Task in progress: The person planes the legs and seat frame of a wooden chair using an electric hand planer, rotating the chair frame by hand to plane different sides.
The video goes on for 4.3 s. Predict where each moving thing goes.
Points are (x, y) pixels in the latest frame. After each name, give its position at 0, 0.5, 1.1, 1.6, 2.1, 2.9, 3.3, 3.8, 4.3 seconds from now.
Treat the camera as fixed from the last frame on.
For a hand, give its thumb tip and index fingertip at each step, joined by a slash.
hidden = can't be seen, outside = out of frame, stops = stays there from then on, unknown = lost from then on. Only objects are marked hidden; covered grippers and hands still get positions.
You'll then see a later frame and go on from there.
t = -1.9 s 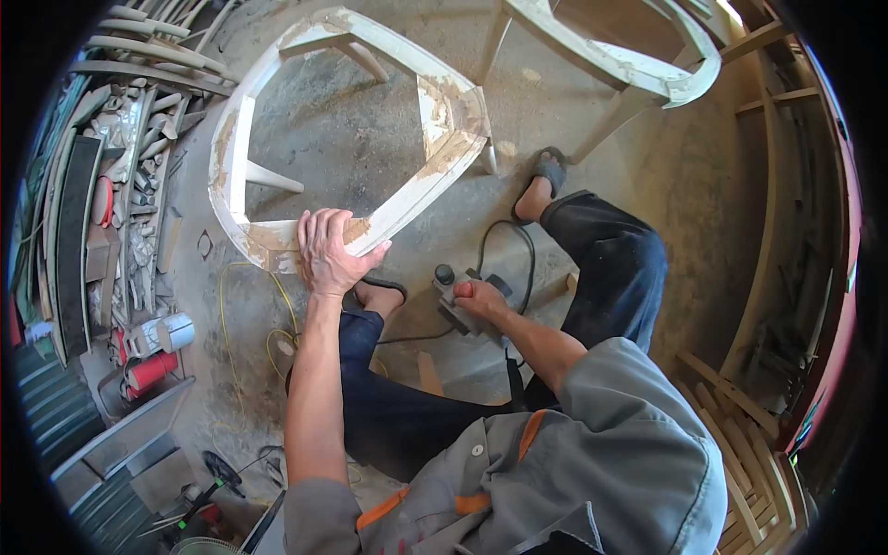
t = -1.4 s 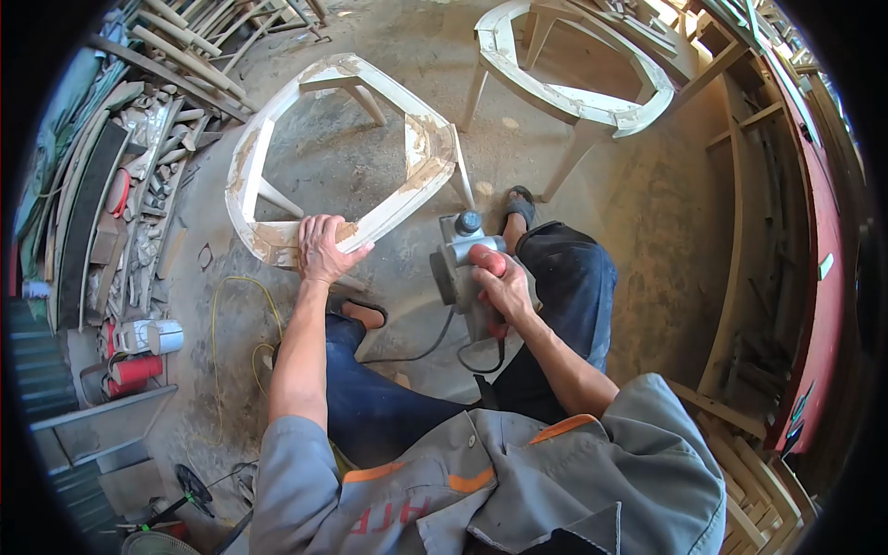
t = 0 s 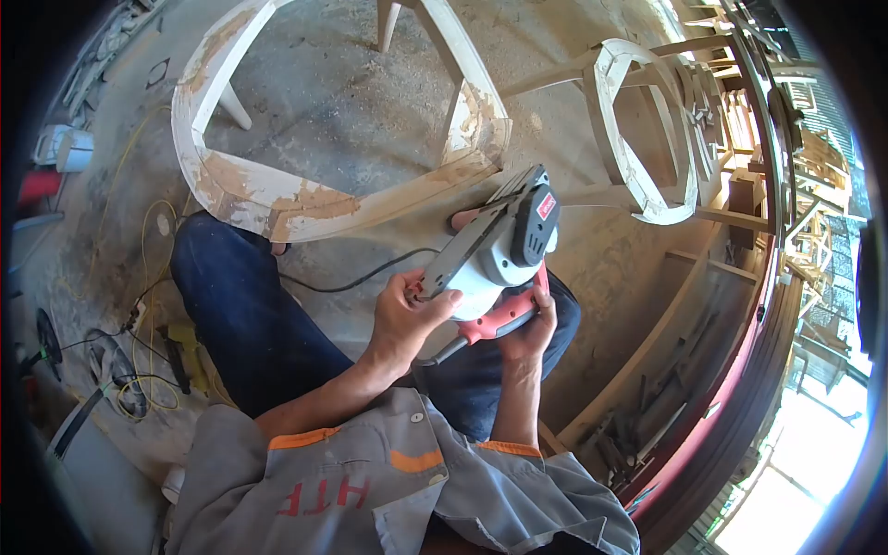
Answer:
pale wooden chair frame: (340, 111) (340, 111) (340, 111) (340, 111) (340, 111) (340, 111) (340, 111) (358, 113) (342, 82)
grey electric planer with red handle: (497, 257) (498, 233) (488, 227) (500, 223) (488, 236) (497, 210) (474, 266) (445, 286) (471, 283)
left hand: (456, 293)/(436, 278) (467, 261)/(440, 265) (471, 226)/(461, 234) (467, 234)/(441, 241) (462, 243)/(446, 252) (476, 211)/(466, 220) (439, 273)/(443, 275) (353, 286)/(323, 237) (359, 178)/(363, 124)
right hand: (542, 280)/(530, 253) (551, 245)/(537, 237) (531, 235)/(518, 230) (547, 235)/(531, 227) (528, 248)/(516, 237) (535, 224)/(521, 217) (518, 263)/(506, 263) (463, 288)/(467, 275) (489, 292)/(492, 274)

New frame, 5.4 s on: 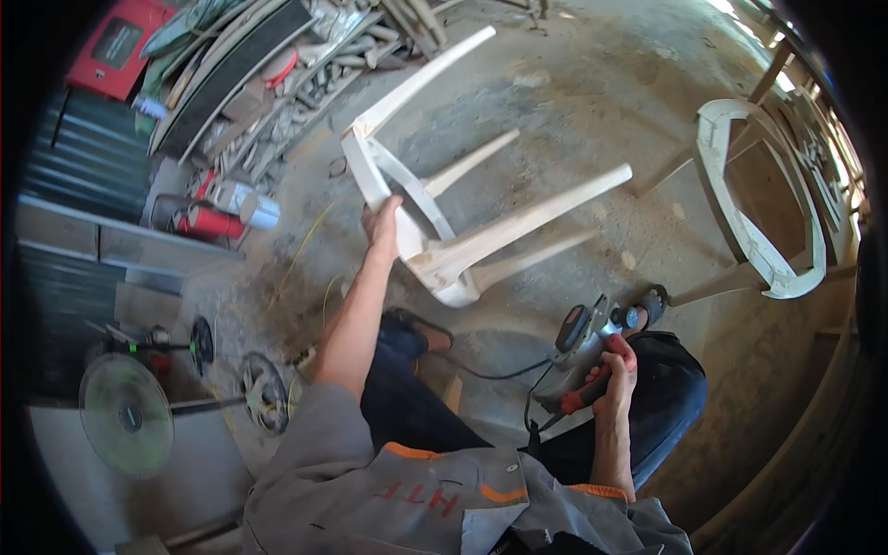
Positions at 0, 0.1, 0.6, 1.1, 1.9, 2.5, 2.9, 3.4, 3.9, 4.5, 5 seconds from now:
pale wooden chair frame: (441, 205) (438, 209) (445, 201) (454, 196) (480, 227) (464, 219) (459, 209) (452, 225) (448, 231) (440, 238) (447, 235)
grey electric planer with red handle: (586, 354) (588, 353) (592, 357) (584, 355) (590, 350) (603, 356) (601, 349) (574, 336) (464, 354) (430, 302) (435, 254)
left hand: (399, 194)/(390, 191) (404, 196)/(393, 196) (443, 227)/(408, 191) (425, 203)/(396, 180) (514, 157)/(482, 171) (418, 214)/(399, 225) (404, 200)/(390, 208) (398, 244)/(389, 258) (373, 262)/(367, 278) (355, 255)/(354, 272) (354, 255)/(355, 271)
right hand: (608, 354)/(617, 337) (608, 354)/(616, 336) (614, 355)/(623, 339) (601, 354)/(610, 342) (597, 352)/(608, 341) (611, 355)/(620, 344) (608, 350)/(620, 340) (581, 350)/(599, 326) (478, 383)/(509, 338) (432, 313)/(467, 278) (423, 215)/(431, 205)

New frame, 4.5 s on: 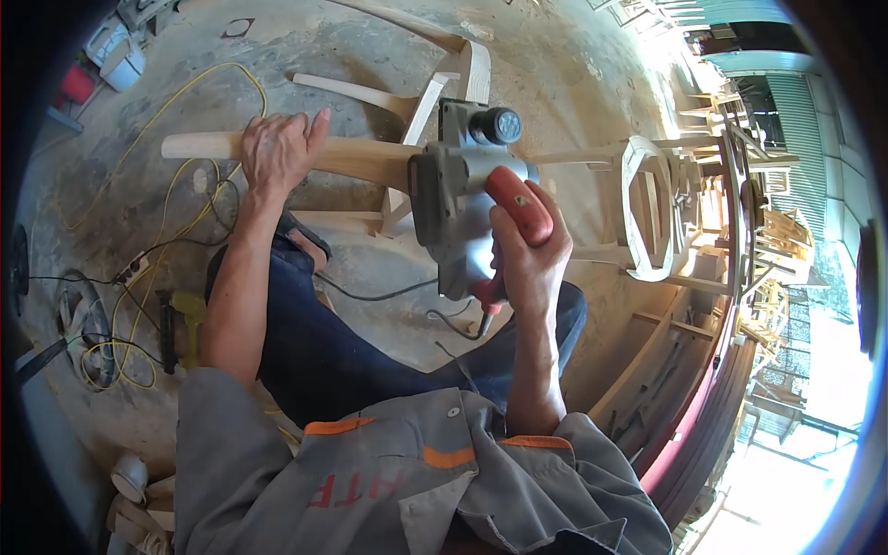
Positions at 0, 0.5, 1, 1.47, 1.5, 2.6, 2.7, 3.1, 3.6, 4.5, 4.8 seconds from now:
pale wooden chair frame: (395, 132) (402, 137) (400, 128) (405, 130) (405, 131) (413, 133) (413, 131) (408, 128) (408, 123) stops
grey electric planer with red handle: (472, 198) (490, 152) (475, 216) (476, 192) (476, 190) (497, 93) (498, 96) (479, 214) (478, 180) (492, 143) (497, 119)
left hand: (327, 113)/(302, 136) (325, 112)/(302, 136) (324, 107)/(300, 131) (325, 108)/(300, 131) (324, 108)/(300, 132) (328, 103)/(303, 124) (327, 101)/(303, 123) (328, 103)/(304, 127) (330, 108)/(306, 126) (334, 110)/(313, 124) (336, 106)/(314, 120)
right hand: (497, 212)/(519, 188) (518, 114)/(513, 108) (505, 229)/(519, 202) (497, 209)/(526, 188) (498, 206)/(526, 186) (510, 48)/(511, 50) (510, 49)/(513, 52) (502, 235)/(526, 206) (498, 203)/(525, 182) (523, 117)/(533, 104) (522, 80)/(520, 77)

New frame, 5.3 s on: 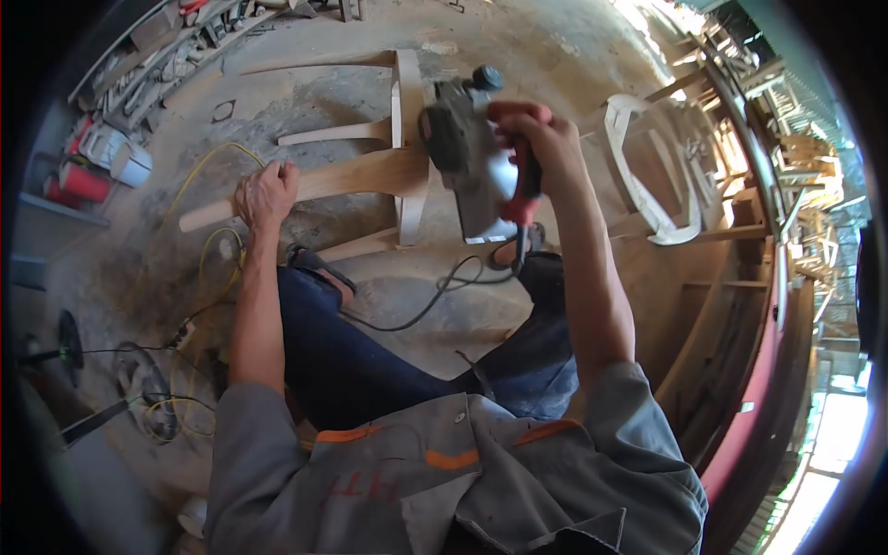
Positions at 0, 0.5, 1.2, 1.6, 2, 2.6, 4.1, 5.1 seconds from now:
pale wooden chair frame: (382, 153) (372, 150) (379, 148) (366, 145) (352, 141) (342, 146) (347, 141) (341, 139)
grey electric planer with red handle: (475, 153) (505, 250) (483, 209) (433, 185) (419, 156) (410, 104) (417, 131) (416, 77)
left hand: (291, 162)/(280, 178) (281, 147)/(264, 177) (286, 154)/(279, 171) (295, 165)/(286, 185) (294, 169)/(288, 184) (299, 172)/(293, 187) (338, 153)/(333, 172) (337, 150)/(332, 165)
right hand: (507, 121)/(500, 115) (503, 263)/(509, 240) (501, 235)/(515, 204) (448, 197)/(474, 176) (445, 148)/(465, 134) (422, 63)/(423, 62) (431, 99)/(449, 86) (419, 38)/(418, 36)

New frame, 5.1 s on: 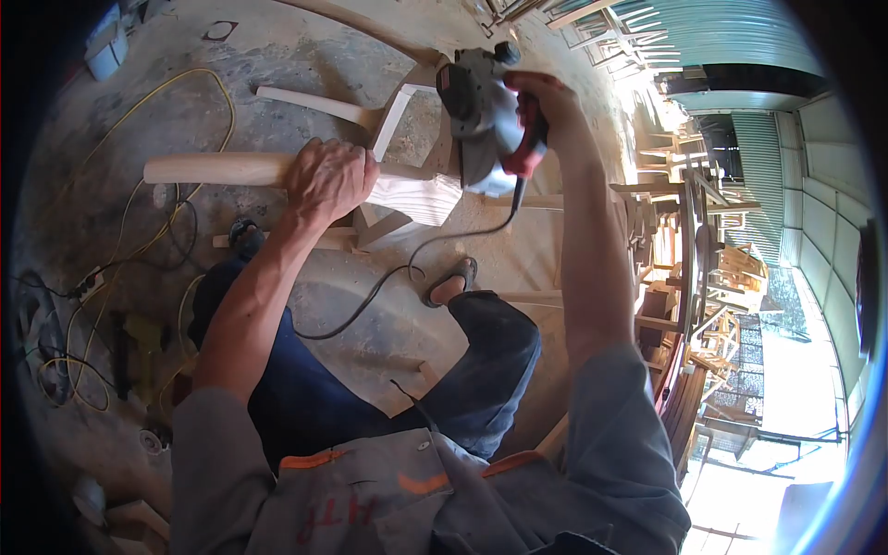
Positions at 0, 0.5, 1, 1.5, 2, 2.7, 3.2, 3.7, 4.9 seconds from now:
pale wooden chair frame: (377, 142) (386, 147) (385, 152) (391, 148) (395, 147) (399, 148) (401, 144) (398, 142) (420, 148)
grey electric planer with red handle: (486, 118) (461, 230) (468, 211) (476, 172) (478, 139) (486, 177) (477, 194) (482, 168) (532, 209)
right hand: (516, 84)/(512, 80) (491, 255)/(512, 236) (505, 216)/(522, 201) (517, 149)/(526, 137) (515, 102)/(512, 100) (524, 164)/(522, 152) (517, 191)/(530, 177) (525, 150)/(532, 140) (551, 212)/(552, 195)

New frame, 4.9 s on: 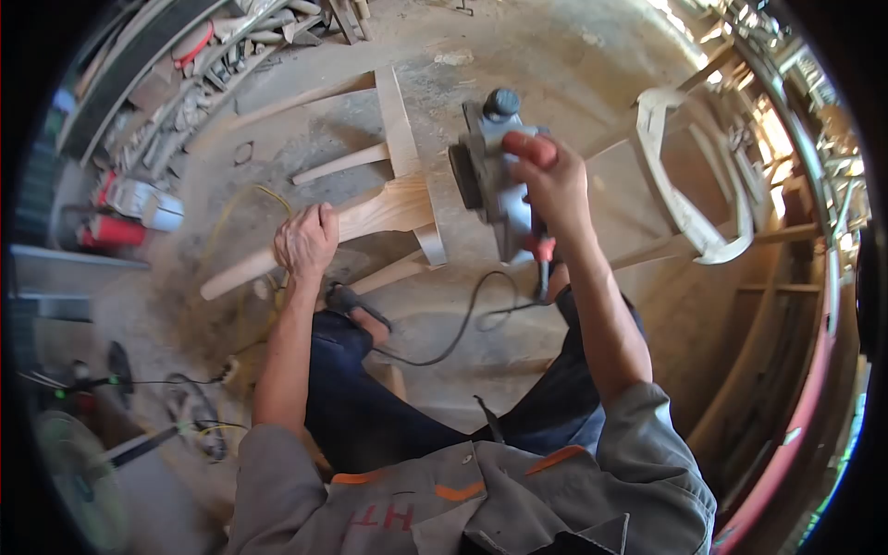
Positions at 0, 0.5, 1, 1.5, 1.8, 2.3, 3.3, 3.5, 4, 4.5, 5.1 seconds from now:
pale wooden chair frame: (372, 180) (386, 179) (387, 174) (365, 198) (384, 249) (357, 242) (350, 245) (347, 242) (336, 232) (338, 237) (341, 249)
grey electric planer with red handle: (499, 173) (545, 244) (558, 236) (547, 277) (529, 327) (414, 272) (408, 198) (423, 284) (402, 196) (402, 118) (406, 280)
left hand: (326, 205)/(323, 216) (311, 207)/(300, 218) (311, 206)/(301, 218) (330, 212)/(323, 228) (350, 277)/(347, 292) (341, 286)/(344, 304) (339, 283)/(342, 298) stops
right hand: (519, 164)/(522, 142) (544, 255)/(545, 229) (559, 247)/(564, 220) (571, 288)/(587, 253) (565, 341)/(582, 294) (434, 260)/(458, 224) (403, 148)/(407, 145) (443, 267)/(462, 229) (403, 147)/(416, 133) (383, 76)/(389, 73) (423, 265)/(448, 230)

